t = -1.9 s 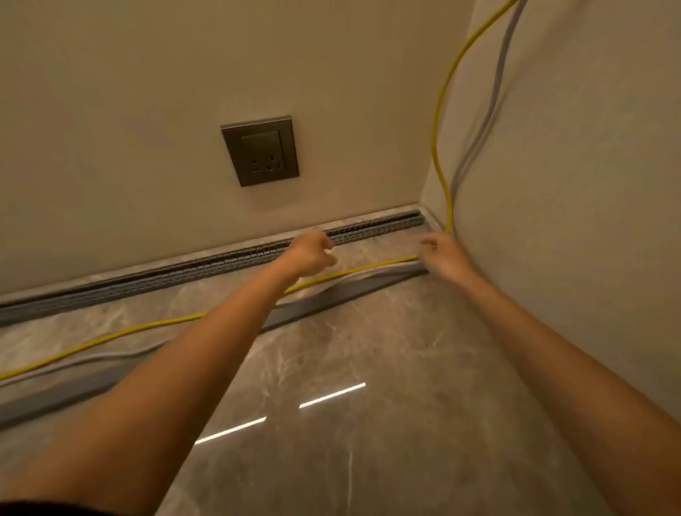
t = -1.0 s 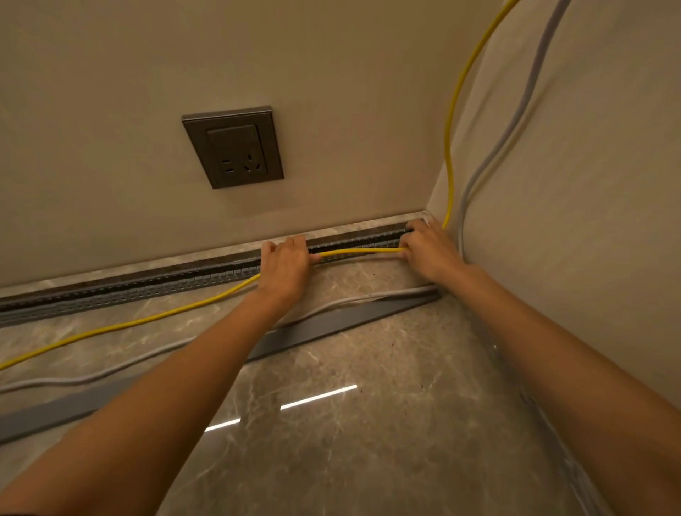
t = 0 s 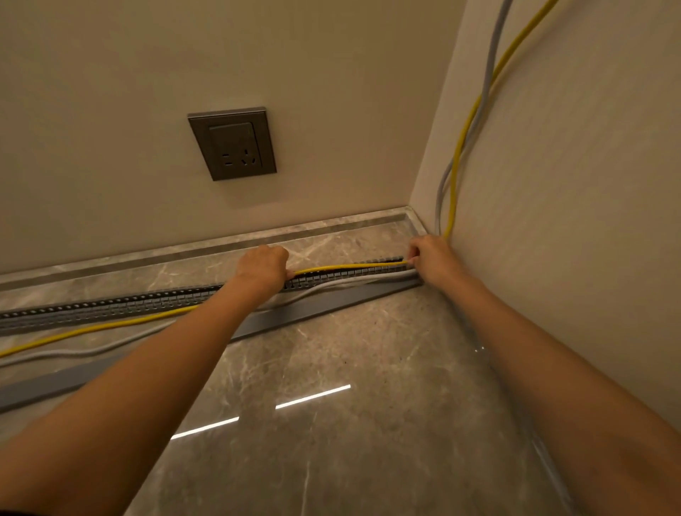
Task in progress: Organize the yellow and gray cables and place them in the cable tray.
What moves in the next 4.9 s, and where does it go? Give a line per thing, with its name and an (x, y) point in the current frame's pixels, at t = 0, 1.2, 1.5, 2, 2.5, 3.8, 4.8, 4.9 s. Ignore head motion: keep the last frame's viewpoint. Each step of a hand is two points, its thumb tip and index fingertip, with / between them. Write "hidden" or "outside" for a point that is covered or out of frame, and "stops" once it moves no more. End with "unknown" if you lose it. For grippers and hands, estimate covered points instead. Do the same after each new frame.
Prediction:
yellow cable: (346, 266) (351, 271) (351, 271) (352, 269) (351, 270) (352, 272) (230, 290) (229, 286)
gray cable: (356, 279) (360, 262) (360, 261) (363, 269) (359, 266) (358, 270) (241, 283) (241, 281)
gray slotted cable tray: (197, 298) (208, 297) (210, 295) (215, 295) (211, 297) (181, 303) (98, 312) (96, 310)
left hand: (290, 268)/(275, 267) (317, 282)/(319, 261) (309, 279)/(312, 266) (312, 276)/(310, 268) (313, 287)/(315, 274) (313, 274)/(311, 274) (199, 315)/(203, 299) (209, 293)/(212, 282)
right hand: (415, 257)/(407, 263) (401, 271)/(413, 266) (407, 258)/(408, 261) (420, 261)/(409, 259) (406, 258)/(403, 256) (415, 254)/(408, 259) (265, 283)/(257, 272) (266, 282)/(259, 273)

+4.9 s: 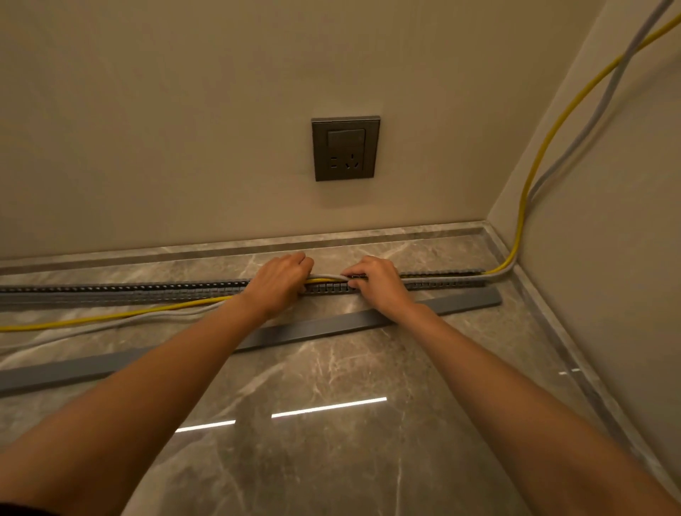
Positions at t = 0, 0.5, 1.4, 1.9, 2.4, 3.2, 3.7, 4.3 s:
yellow cable: (319, 281) (324, 273) (256, 283) (338, 283) (391, 280) (358, 281) (424, 280) (278, 283)
gray cable: (330, 277) (337, 276) (333, 282) (345, 280) (396, 281) (436, 280) (426, 280) (285, 281)
gray slotted cable tray: (197, 290) (193, 286) (178, 289) (176, 289) (213, 290) (275, 287) (277, 289) (166, 291)
left hand: (299, 285)/(301, 275) (278, 301)/(300, 278) (300, 295)/(307, 288) (316, 279)/(317, 278) (379, 284)/(383, 275) (409, 280)/(411, 274) (389, 268)/(395, 263) (257, 281)/(256, 264)
right hand: (351, 281)/(343, 272) (347, 278)/(344, 273) (342, 277)/(338, 274) (364, 267)/(356, 270) (408, 284)/(403, 274) (473, 281)/(461, 280) (463, 275)/(457, 275) (308, 286)/(297, 265)

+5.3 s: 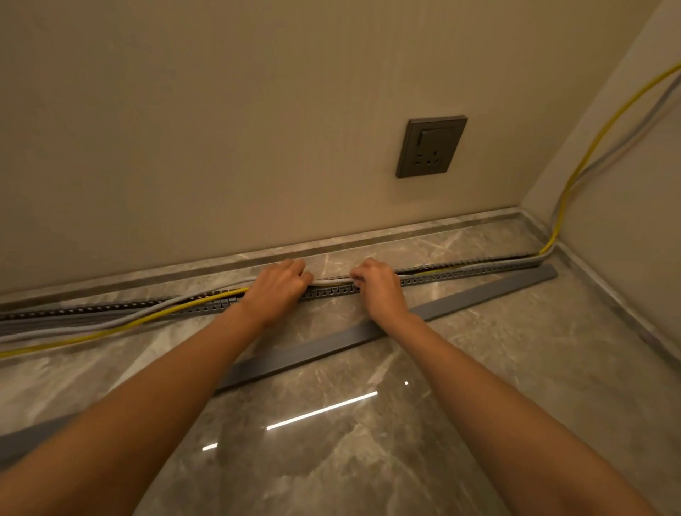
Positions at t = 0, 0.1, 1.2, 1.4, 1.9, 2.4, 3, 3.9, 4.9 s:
yellow cable: (332, 282) (332, 284) (358, 282) (368, 280) (382, 279) (373, 281) (256, 293) (256, 293) (271, 295)
gray cable: (334, 281) (334, 281) (359, 283) (369, 282) (383, 279) (375, 282) (267, 287) (262, 287) (272, 298)
gray slotted cable tray: (229, 301) (231, 302) (265, 299) (274, 297) (286, 295) (276, 297) (266, 297) (256, 298) (272, 301)
left hand: (278, 312)/(290, 299) (279, 317)/(290, 302) (339, 280)/(339, 277) (347, 282)/(351, 274) (359, 283)/(361, 277) (331, 285)/(336, 273) (234, 291)/(234, 285) (235, 292)/(239, 284) (257, 291)/(258, 292)
right hand: (360, 278)/(352, 279) (359, 278)/(352, 278) (383, 292)/(372, 274) (394, 298)/(384, 284) (408, 281)/(397, 273) (408, 286)/(397, 274) (296, 293)/(281, 277) (286, 289)/(282, 282) (288, 306)/(278, 289)

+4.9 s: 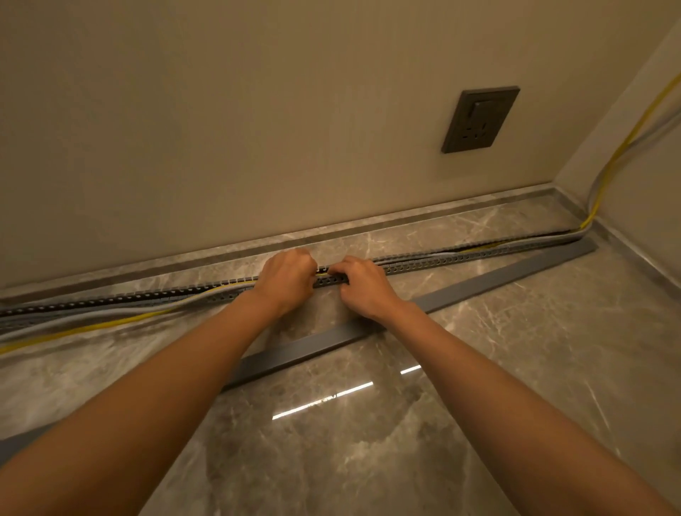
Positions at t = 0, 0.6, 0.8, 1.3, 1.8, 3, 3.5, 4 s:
yellow cable: (323, 272) (361, 269) (373, 269) (361, 270) (264, 282) (217, 293) (230, 297) (259, 289)
gray cable: (325, 276) (362, 270) (372, 267) (362, 270) (267, 284) (219, 294) (231, 295) (261, 291)
gray slotted cable tray: (325, 279) (355, 275) (363, 274) (354, 277) (274, 288) (224, 300) (233, 301) (257, 295)
left hand: (310, 269)/(308, 271) (337, 272)/(340, 263) (339, 267)/(337, 264) (327, 273)/(331, 266) (211, 294)/(216, 281) (198, 299)/(203, 289) (196, 294)/(205, 289) (222, 301)/(231, 289)
right hand: (343, 283)/(329, 267) (386, 262)/(371, 258) (405, 269)/(390, 260) (396, 271)/(381, 264) (301, 284)/(286, 273) (246, 291)/(240, 288) (253, 302)/(242, 288) (294, 298)/(279, 280)

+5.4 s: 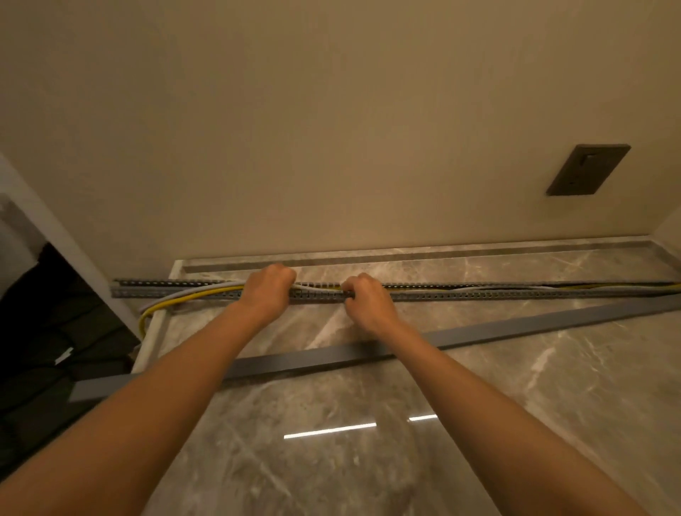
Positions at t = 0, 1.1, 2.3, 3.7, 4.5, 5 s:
yellow cable: (330, 287) (359, 289) (238, 286) (240, 288) (231, 288) (233, 291)
gray cable: (323, 290) (263, 283) (175, 279) (82, 280) (166, 282) (176, 292)
gray slotted cable tray: (396, 293) (374, 292) (304, 291) (301, 292) (330, 292) (344, 294)
left hand: (284, 284)/(288, 282) (256, 287)/(270, 278) (129, 304)/(142, 288) (122, 285)/(106, 287) (201, 289)/(210, 280) (196, 292)/(216, 283)
right hand: (350, 296)/(343, 290) (302, 296)/(299, 291) (177, 293)/(177, 282) (196, 282)/(195, 285) (253, 298)/(259, 278) (243, 304)/(256, 298)

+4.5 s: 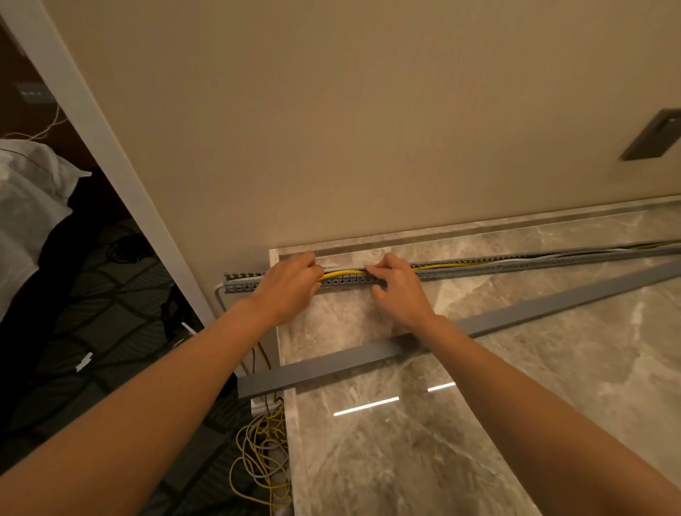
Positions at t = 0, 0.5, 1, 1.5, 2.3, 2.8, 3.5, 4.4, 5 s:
yellow cable: (346, 272) (346, 275) (339, 273) (341, 272) (270, 273) (285, 275) (431, 268) (454, 266) (492, 264)
gray cable: (346, 269) (356, 278) (347, 278) (362, 272) (362, 272) (362, 272) (369, 276) (516, 259) (566, 256)
gray slotted cable tray: (458, 268) (468, 269) (470, 269) (424, 272) (418, 272) (437, 271) (471, 268) (475, 268) (492, 267)
left hand: (320, 276)/(320, 266) (310, 279)/(322, 269) (287, 284)/(280, 260) (260, 320)/(234, 311) (217, 285)/(218, 290) (243, 273)/(242, 270) (275, 276)/(270, 277) (410, 267)/(407, 258) (457, 268)/(456, 263)
right hand: (373, 281)/(369, 261) (365, 287)/(367, 280) (359, 274)/(351, 260) (298, 282)/(286, 272) (307, 274)/(299, 279) (337, 285)/(333, 271) (381, 286)/(373, 267) (499, 270)/(484, 258) (527, 269)/(509, 260)

